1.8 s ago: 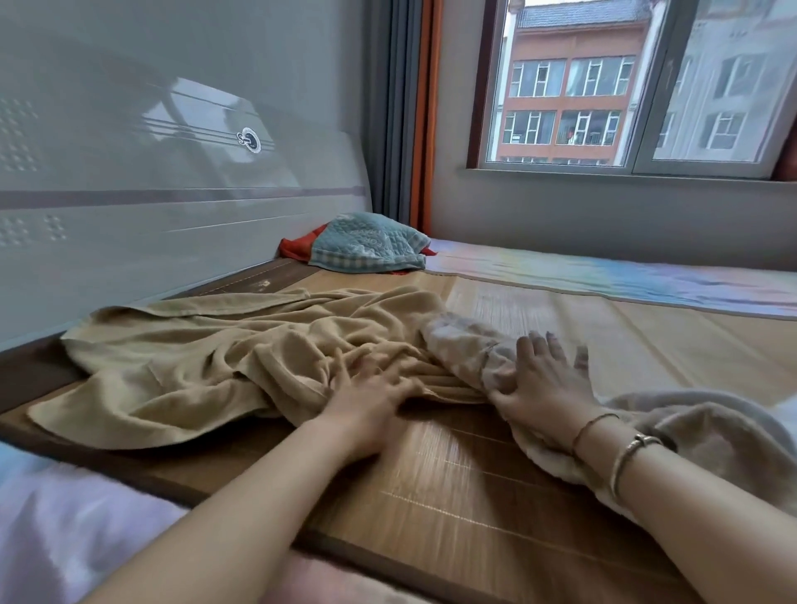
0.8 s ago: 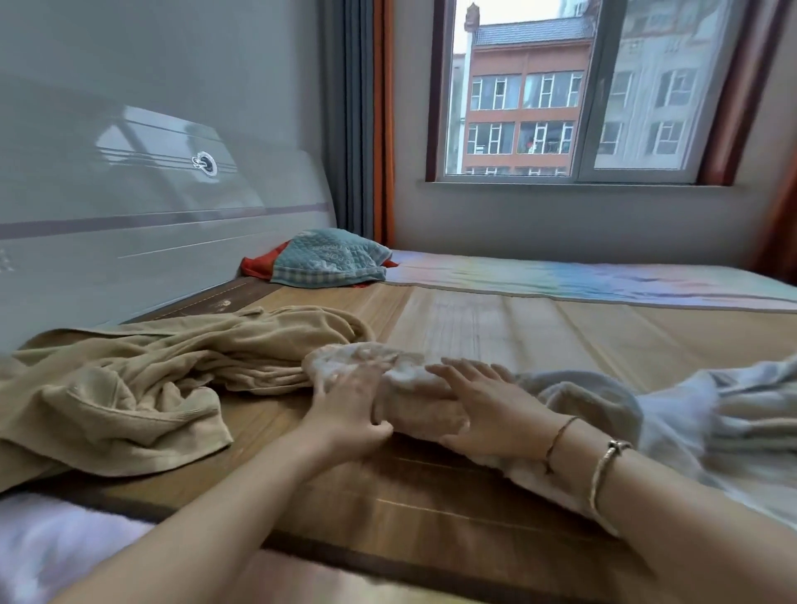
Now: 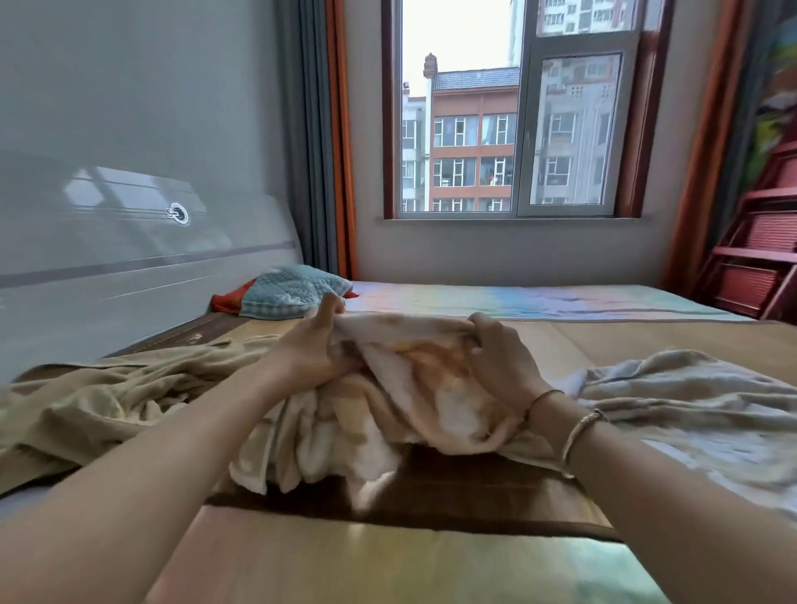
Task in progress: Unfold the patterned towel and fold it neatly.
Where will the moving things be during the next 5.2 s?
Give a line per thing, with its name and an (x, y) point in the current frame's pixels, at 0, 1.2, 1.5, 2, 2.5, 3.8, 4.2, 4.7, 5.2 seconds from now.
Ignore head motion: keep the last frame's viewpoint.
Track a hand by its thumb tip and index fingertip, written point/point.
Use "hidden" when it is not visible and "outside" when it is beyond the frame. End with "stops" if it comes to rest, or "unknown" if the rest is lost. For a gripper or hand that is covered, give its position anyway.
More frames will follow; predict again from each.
beige and white floral patterned towel: (479, 417) (400, 376) (444, 371) (481, 391) (454, 410) (371, 392) (351, 380) (344, 374) (325, 369)
plain tan towel: (118, 399) (118, 399) (118, 399) (118, 399) (118, 399) (75, 417) (75, 393) (38, 384) (38, 384)
left hand: (362, 350)/(341, 317) (330, 336)/(332, 309) (349, 373)/(362, 365) (328, 408)/(323, 410) (219, 409)/(239, 386) (183, 422)/(191, 410) (164, 399)/(158, 398) (223, 395)/(215, 393) (163, 357)/(153, 361)
right hand: (468, 336)/(470, 341) (379, 336)/(385, 310) (384, 380)/(385, 366) (385, 419)/(388, 424) (361, 455)/(374, 474) (243, 394)/(246, 400) (232, 365)/(231, 366) (239, 371)/(229, 361) (234, 337)/(240, 323)

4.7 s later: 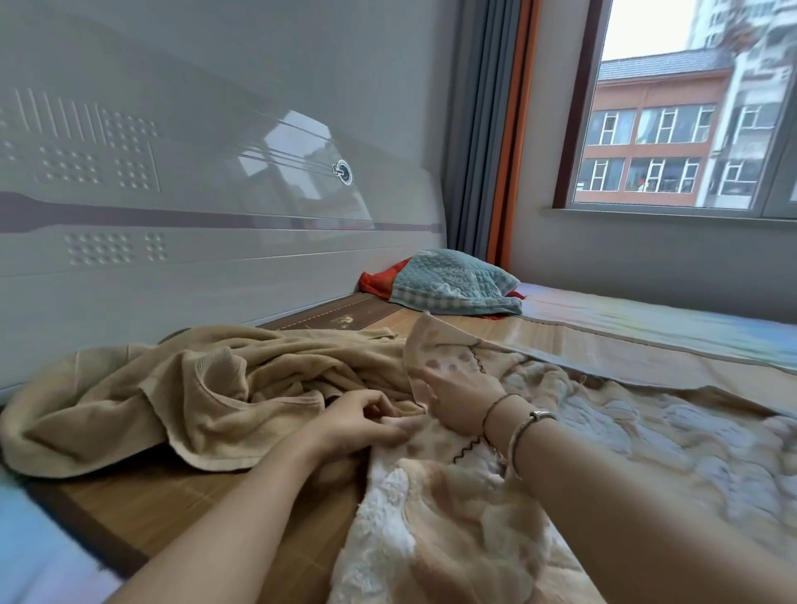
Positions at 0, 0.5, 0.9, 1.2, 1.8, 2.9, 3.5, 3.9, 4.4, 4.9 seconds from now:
beige and white floral patterned towel: (648, 455) (586, 428) (605, 452) (623, 486) (607, 497) outside outside outside outside outside
left hand: (413, 435)/(399, 427) (331, 351)/(316, 353) (340, 366)/(340, 360) (262, 480)/(275, 462) (198, 483)/(220, 427) unknown
right hand: (429, 393)/(412, 371) (417, 334)/(422, 313) (387, 399)/(389, 366) (357, 424)/(379, 400) (316, 448)/(319, 419) unknown

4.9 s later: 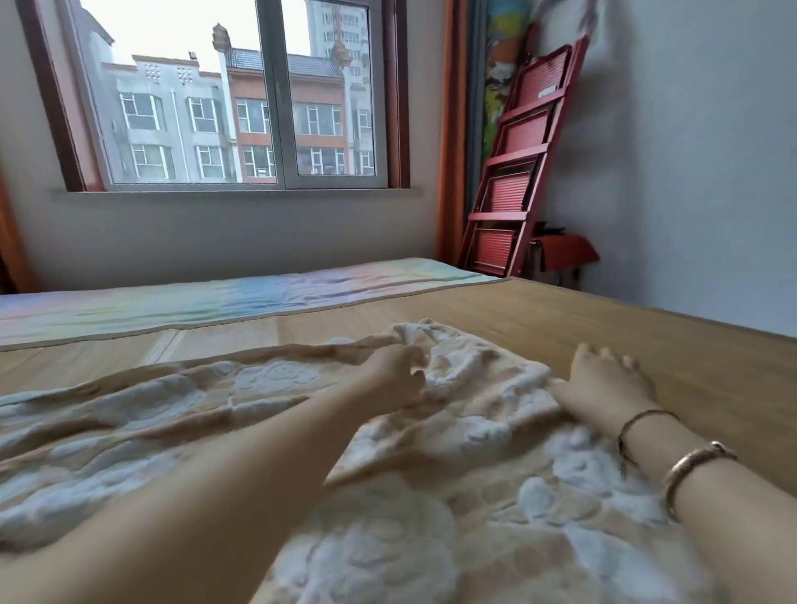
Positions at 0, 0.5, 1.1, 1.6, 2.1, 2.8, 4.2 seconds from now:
beige and white floral patterned towel: (212, 423) (333, 445) (263, 514) outside outside outside hidden
left hand: (424, 373)/(428, 364) (567, 375)/(546, 370) (370, 298)/(368, 297) unknown
right hand: (552, 377)/(582, 357) (567, 406)/(613, 431) (374, 395)/(383, 416) unknown

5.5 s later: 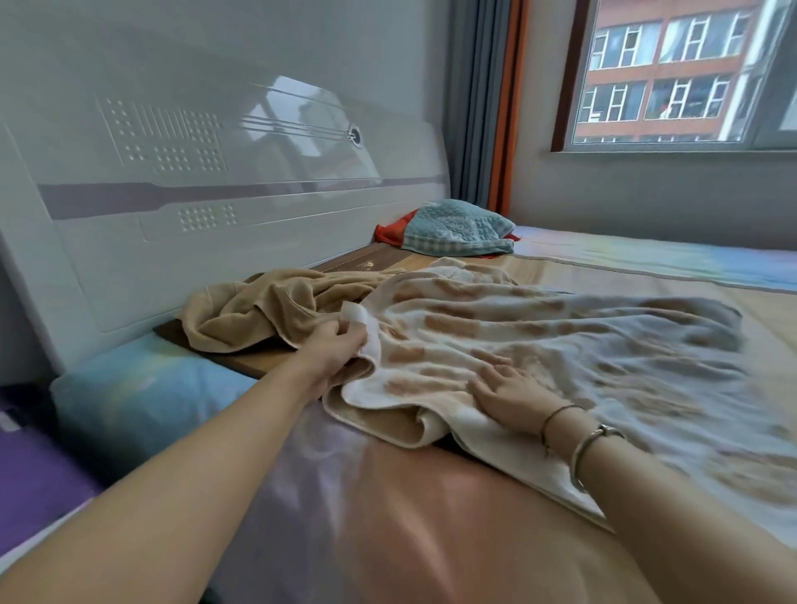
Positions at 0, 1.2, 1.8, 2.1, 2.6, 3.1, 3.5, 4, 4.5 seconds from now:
beige and white floral patterned towel: (567, 355) outside outside outside (780, 427) (782, 438) outside outside outside
left hand: (367, 332)/(369, 338) (555, 416)/(548, 411) (500, 450)/(500, 467) (524, 450)/(511, 396) outside/(755, 477) (770, 480)/(714, 466) (788, 486)/(727, 468) outside outside
right hand: (465, 382)/(466, 372) (705, 476)/(692, 450) outside/(742, 481) outside outside outside outside outside outside

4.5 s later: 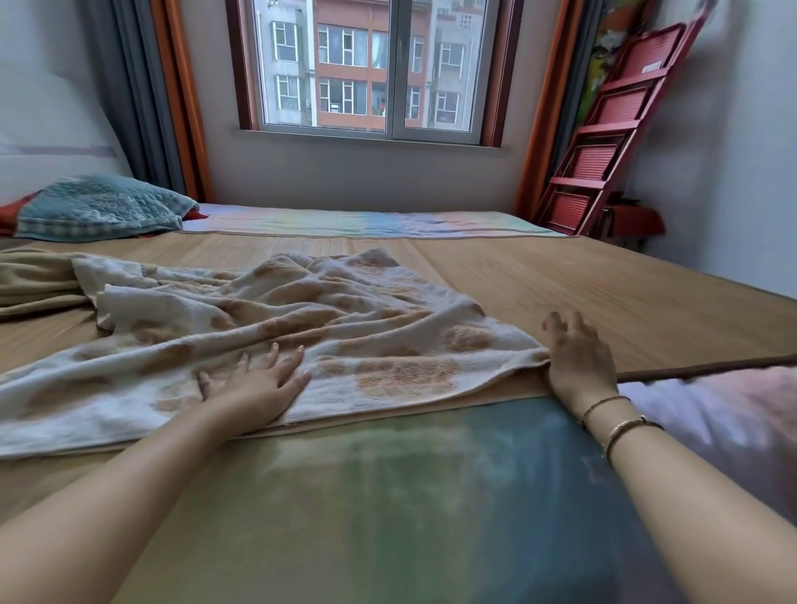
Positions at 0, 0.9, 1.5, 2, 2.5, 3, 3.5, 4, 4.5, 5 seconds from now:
beige and white floral patterned towel: (274, 334) (260, 326) (253, 300) (257, 288) (268, 287) (232, 315) (216, 310) (239, 309) (236, 305) (203, 297)
left hand: (311, 370)/(304, 346) (176, 305)/(175, 305) (121, 295)/(129, 298) (168, 283)/(181, 288) (177, 270)/(182, 288) (126, 285)/(109, 272) (116, 245)/(118, 257) (132, 276)/(129, 264) (114, 293)/(122, 283) (119, 241)/(131, 244)
right hand: (563, 348)/(551, 324) (300, 291)/(302, 300) (107, 287)/(128, 278) (179, 255)/(183, 261) (218, 235)/(213, 238) (152, 302)/(142, 302) (134, 251)/(124, 250) (193, 275)/(200, 277) (195, 261)/(198, 259) (117, 257)/(121, 261)

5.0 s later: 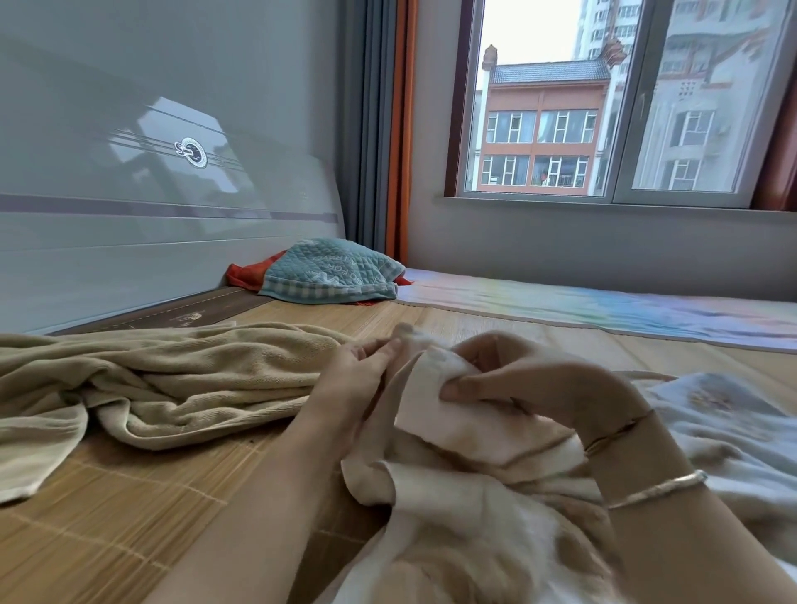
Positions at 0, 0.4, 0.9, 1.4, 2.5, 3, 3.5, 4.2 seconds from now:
beige and white floral patterned towel: (560, 498) (578, 504) (564, 506) (594, 518) (535, 444) (618, 489) (637, 518) (667, 520)
left hand: (401, 343)/(414, 349) (392, 310)/(407, 313) (414, 309)/(442, 329) (434, 326)/(448, 322) (470, 341)/(436, 293) (576, 409)/(528, 391) (581, 416)/(543, 387) (658, 421)/(599, 393)
right hand: (431, 397)/(424, 396) (466, 400)/(439, 391) (434, 341)/(441, 334) (509, 392)/(517, 392) (537, 340)/(517, 310) (730, 380)/(729, 363) outside outside

